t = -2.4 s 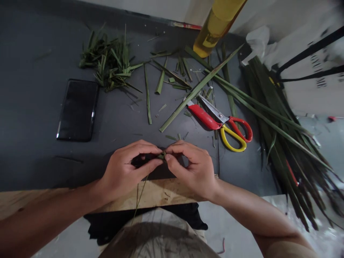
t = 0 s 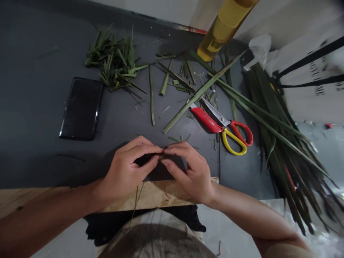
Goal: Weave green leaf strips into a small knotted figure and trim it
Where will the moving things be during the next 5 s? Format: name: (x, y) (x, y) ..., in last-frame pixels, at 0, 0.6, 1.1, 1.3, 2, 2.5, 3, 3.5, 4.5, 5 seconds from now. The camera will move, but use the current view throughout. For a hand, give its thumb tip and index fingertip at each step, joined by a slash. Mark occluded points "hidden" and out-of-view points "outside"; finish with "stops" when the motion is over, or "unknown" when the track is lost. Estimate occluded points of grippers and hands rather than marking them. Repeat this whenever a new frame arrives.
left hand: (156, 153)/(165, 154) (159, 155)/(164, 159) (158, 155)/(160, 152) (159, 155)/(163, 152) (158, 156)/(163, 147) (159, 154)/(157, 146) (160, 155)/(160, 148) (162, 158)/(163, 151) (160, 156)/(163, 155) (156, 154)/(160, 158)
right hand: (166, 158)/(161, 154) (168, 155)/(161, 156) (167, 155)/(162, 159) (167, 155)/(165, 158) (167, 157)/(163, 155) (166, 153)/(165, 147) (166, 154)/(162, 154) (170, 155)/(163, 159) (171, 156)/(162, 144) (167, 157)/(160, 159)

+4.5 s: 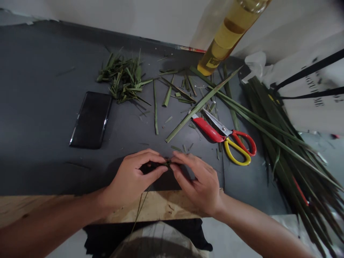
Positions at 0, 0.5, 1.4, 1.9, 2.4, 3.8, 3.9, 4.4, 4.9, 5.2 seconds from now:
woven green leaf figure: (168, 163) (164, 162) (166, 162) (165, 159) (161, 159) (162, 161) (161, 162) (161, 162) (161, 161) (161, 164)
left hand: (164, 165)/(167, 165) (160, 163)/(164, 167) (159, 164)/(167, 166) (159, 163)/(165, 164) (164, 157)/(157, 150) (164, 161)/(157, 154) (164, 160)/(158, 154) (163, 161)/(156, 156) (163, 161)/(158, 154) (162, 164)/(155, 157)
right hand: (175, 165)/(166, 154) (171, 167)/(164, 169) (169, 170)/(163, 170) (170, 185)/(165, 166) (181, 184)/(168, 166) (175, 178)/(170, 174) (177, 175)/(172, 172) (170, 185)/(168, 174) (169, 181)/(169, 176) (170, 170)/(170, 171)

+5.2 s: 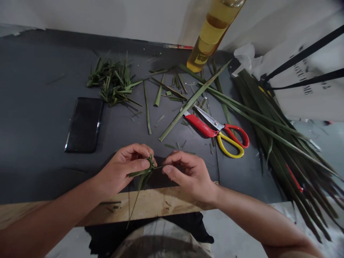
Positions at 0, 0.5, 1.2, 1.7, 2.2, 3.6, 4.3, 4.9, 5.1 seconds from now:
woven green leaf figure: (151, 163) (150, 162) (150, 161) (149, 162) (149, 160) (140, 146) (130, 140) stops
scissors with red and yellow handles: (220, 128) (220, 128) (220, 128) (220, 128) (220, 128) (192, 145) (190, 156) (187, 159) (186, 160)
left hand: (150, 163)/(145, 157) (151, 161)/(146, 156) (152, 158)/(146, 153) (149, 160)/(143, 154) (151, 156)/(146, 151) (143, 141)/(135, 139) (131, 138)/(122, 135) stops
right hand: (161, 168)/(162, 169) (163, 165)/(161, 167) (156, 185)/(160, 171) (160, 163)/(160, 164) (172, 162)/(166, 157) (190, 153)/(186, 137) (188, 167)/(186, 151) (185, 169)/(182, 153) (184, 170)/(181, 154)

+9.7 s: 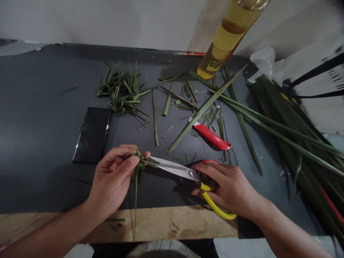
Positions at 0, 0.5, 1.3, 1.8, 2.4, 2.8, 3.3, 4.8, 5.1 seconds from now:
right hand: (193, 189)/(192, 170) (192, 191)/(192, 171) (192, 188)/(191, 169) (194, 190)/(192, 170) (194, 190)/(192, 169) (193, 190)/(192, 169) (195, 192)/(192, 170) (197, 197)/(191, 173) (195, 192)/(192, 171)

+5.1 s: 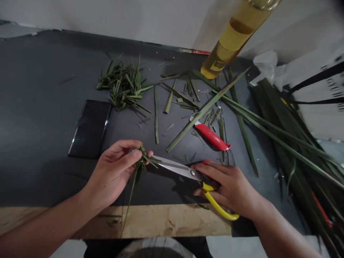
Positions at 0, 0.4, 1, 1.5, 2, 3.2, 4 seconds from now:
woven green leaf figure: (144, 156) (143, 156) (143, 157) (144, 158) (144, 158) (146, 159) (145, 165)
scissors with red and yellow handles: (198, 176) (198, 174) (197, 176) (198, 176) (198, 175) (197, 175) (248, 138)
left hand: (146, 152)/(137, 148) (144, 151)/(138, 148) (147, 154)/(138, 149) (146, 154)/(139, 150) (147, 155)/(138, 150) (150, 158)/(139, 152) (149, 160)/(140, 155)
right hand: (194, 191)/(191, 170) (195, 189)/(192, 168) (194, 188)/(193, 167) (194, 188)/(192, 168) (194, 189)/(192, 168) (192, 187)/(191, 167) (252, 151)/(251, 137)

